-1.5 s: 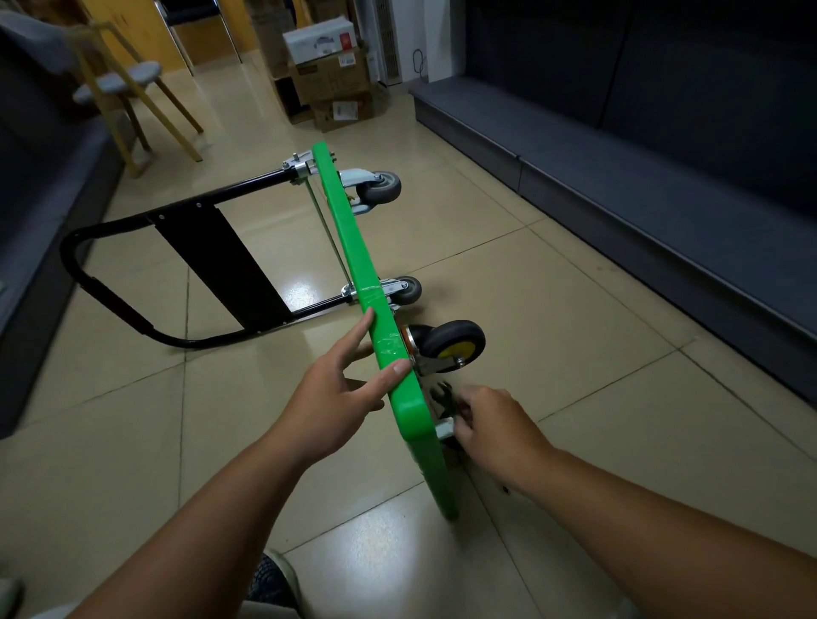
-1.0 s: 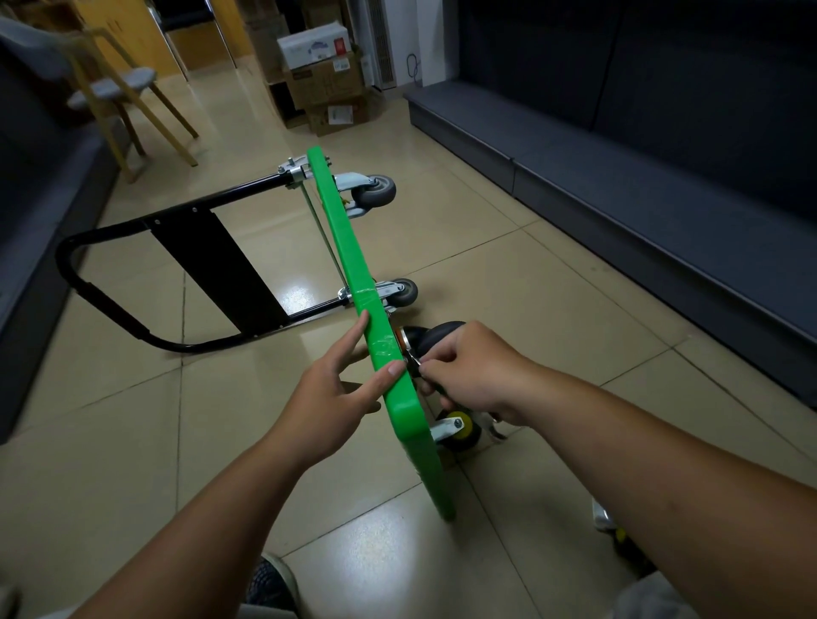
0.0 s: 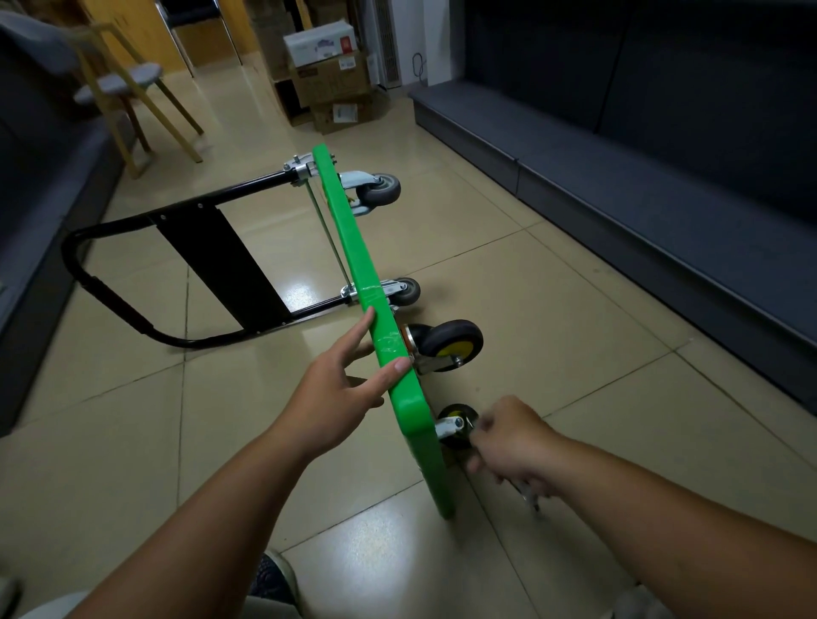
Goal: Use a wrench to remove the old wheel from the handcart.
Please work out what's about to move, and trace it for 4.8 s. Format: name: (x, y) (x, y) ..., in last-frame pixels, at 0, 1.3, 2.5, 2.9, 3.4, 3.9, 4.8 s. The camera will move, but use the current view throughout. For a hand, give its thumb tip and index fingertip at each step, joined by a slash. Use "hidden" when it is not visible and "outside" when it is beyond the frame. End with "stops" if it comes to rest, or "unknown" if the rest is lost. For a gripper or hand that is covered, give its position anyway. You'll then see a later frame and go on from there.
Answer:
silver open-ended wrench: (511, 475) (477, 421) (518, 467) (504, 484) (517, 533) (514, 545) (508, 540)
left hand: (406, 368)/(371, 299) (405, 367)/(373, 297) (417, 356)/(374, 300) (448, 418)/(372, 311) (449, 424)/(379, 313) stops
right hand: (475, 441)/(474, 446) (462, 405)/(453, 407) (505, 448)/(506, 454) (505, 476)/(508, 476) (515, 518)/(518, 519) (517, 523)/(517, 524) (506, 525)/(515, 523)

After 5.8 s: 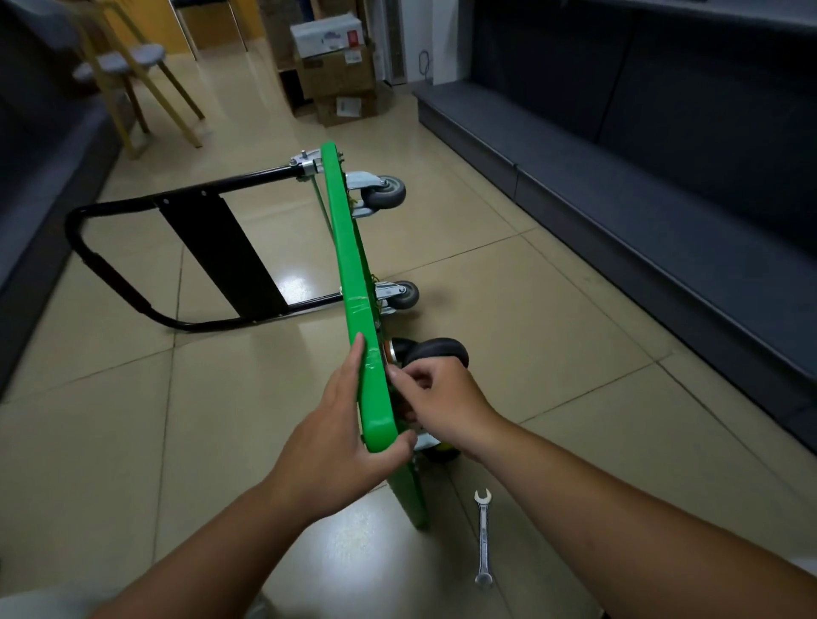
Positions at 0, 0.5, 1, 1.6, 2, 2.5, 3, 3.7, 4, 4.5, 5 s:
right hand: (386, 367)/(386, 388) (387, 363)/(387, 368) (391, 377)/(389, 365) (386, 366)/(393, 379) (389, 372)/(386, 366) (389, 370)/(392, 363) (389, 366)/(395, 357) (389, 377)/(388, 369) (389, 364)/(388, 364) (390, 374)/(388, 369) (388, 367)/(391, 380)

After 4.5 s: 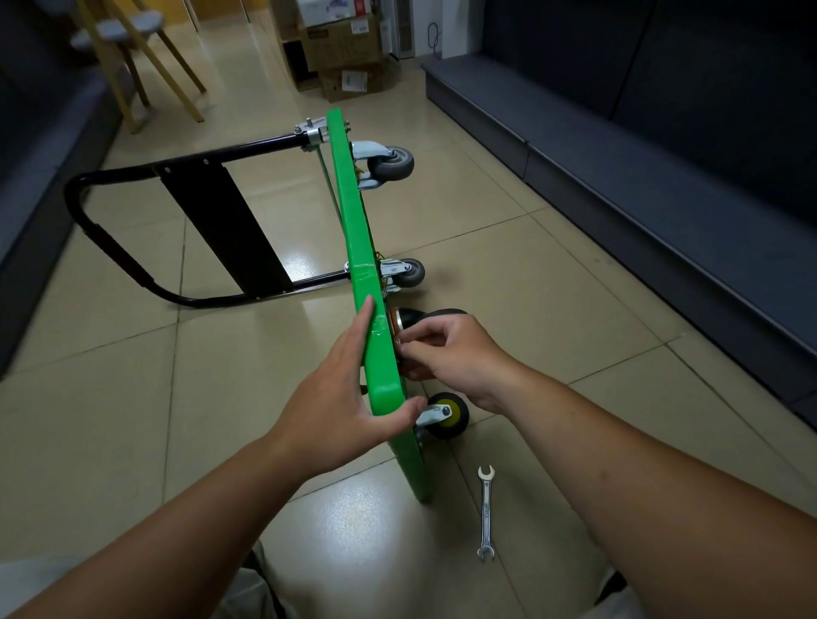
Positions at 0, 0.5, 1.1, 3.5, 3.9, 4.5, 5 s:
silver open-ended wrench: (485, 513) (485, 513) (485, 513) (479, 513) (489, 459) (459, 421) (438, 406)
left hand: (428, 408)/(372, 287) (426, 408)/(371, 288) (426, 410)/(370, 289) (417, 393)/(374, 304) (427, 401)/(382, 293) (433, 413)/(379, 294) (426, 412)/(380, 297)
right hand: (397, 344)/(395, 339) (395, 336)/(398, 350) (393, 336)/(395, 353) (478, 519)/(486, 518) (480, 477)/(482, 458) (454, 416)/(426, 391) (429, 391)/(415, 368)

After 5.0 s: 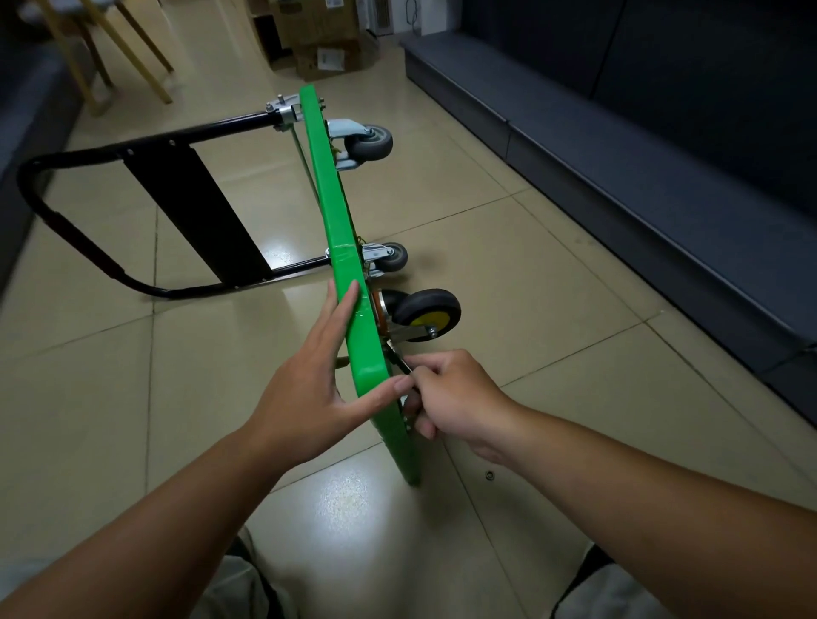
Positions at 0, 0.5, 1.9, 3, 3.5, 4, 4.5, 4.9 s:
silver open-ended wrench: (421, 387) (412, 414) (419, 386) (411, 396) (414, 376) (415, 408) (407, 394) (394, 400)
left hand: (407, 392)/(358, 278) (403, 384)/(357, 277) (418, 388)/(361, 272) (412, 383)/(352, 272) (414, 385)/(354, 272) (408, 376)/(353, 274) (399, 374)/(347, 275) (385, 370)/(340, 277)
right hand: (412, 373)/(398, 351) (400, 394)/(382, 368) (417, 375)/(395, 375) (399, 369)/(373, 373) (400, 366)/(387, 381) (399, 395)/(380, 361) (397, 394)/(380, 354) (388, 412)/(395, 359)

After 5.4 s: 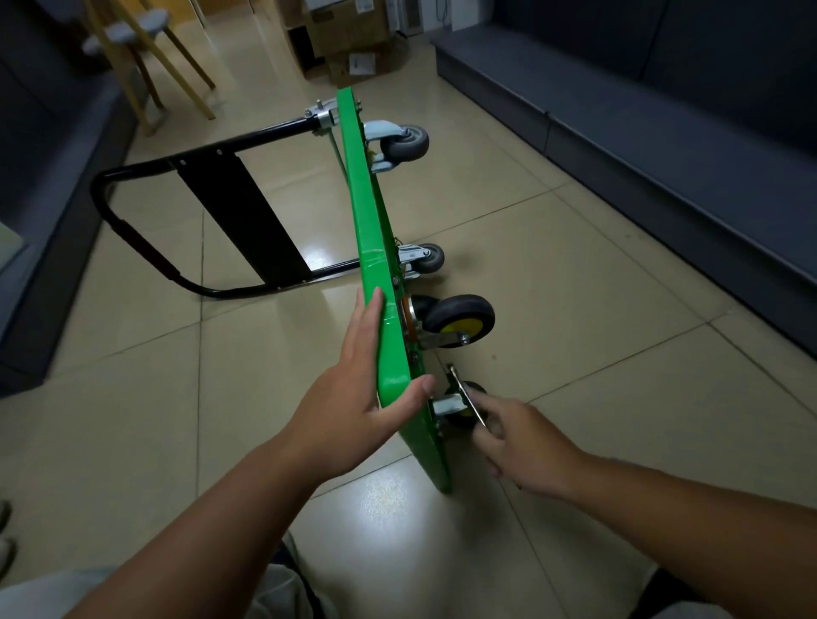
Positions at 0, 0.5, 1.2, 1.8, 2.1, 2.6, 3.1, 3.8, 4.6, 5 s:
silver open-ended wrench: (479, 415) (452, 403) (468, 413) (446, 418) (430, 428) (493, 453) (452, 419) (441, 421) stops
left hand: (435, 391)/(381, 284) (436, 384)/(382, 280) (427, 384)/(373, 280) (422, 400)/(376, 293) (414, 400)/(373, 296) (428, 402)/(380, 294) (433, 397)/(383, 295) (432, 399)/(385, 294) (437, 390)/(384, 293) (438, 398)/(390, 294)
right hand: (478, 426)/(448, 390) (434, 379)/(416, 370) (466, 416)/(453, 398) (426, 392)/(409, 379) (428, 419)/(412, 373) (478, 445)/(477, 449) (433, 389)/(411, 408) (441, 409)/(425, 392) (432, 391)/(415, 412) (436, 413)/(415, 397)

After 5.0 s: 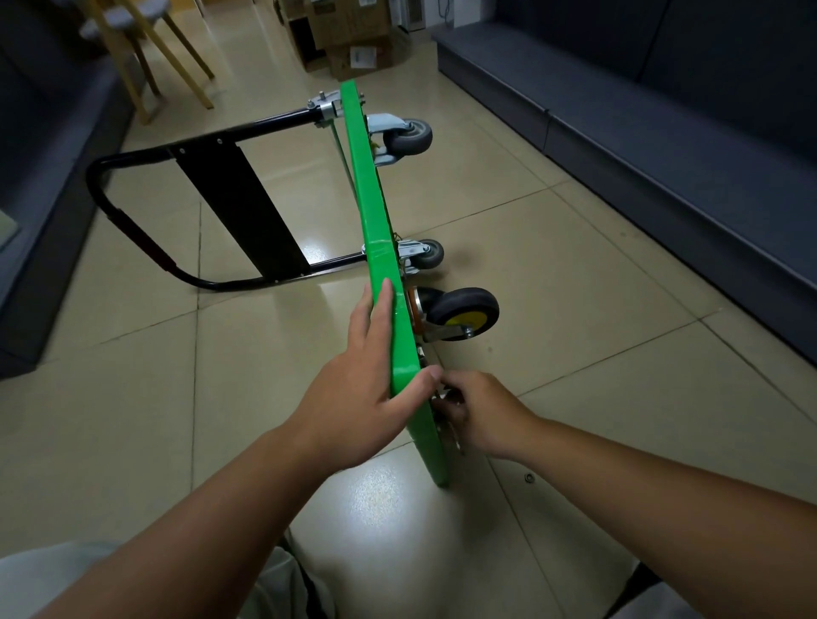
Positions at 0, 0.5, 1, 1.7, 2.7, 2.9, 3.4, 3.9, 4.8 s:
silver open-ended wrench: (442, 403) (494, 419) (448, 414) (509, 441) (445, 397) (468, 393) (469, 382) (450, 413) (466, 392)
left hand: (440, 376)/(393, 275) (444, 375)/(393, 272) (442, 366)/(389, 274) (449, 383)/(394, 273) (451, 397)/(398, 275) (451, 400)/(400, 276) (456, 402)/(398, 274) (448, 396)/(399, 277) (458, 400)/(398, 274)
right hand: (435, 398)/(414, 382) (476, 409)/(472, 413) (435, 382)/(415, 398) (488, 425)/(487, 418) (436, 386)/(414, 372) (453, 387)/(438, 374) (458, 363)/(457, 385) (443, 397)/(416, 380) (453, 356)/(448, 381)

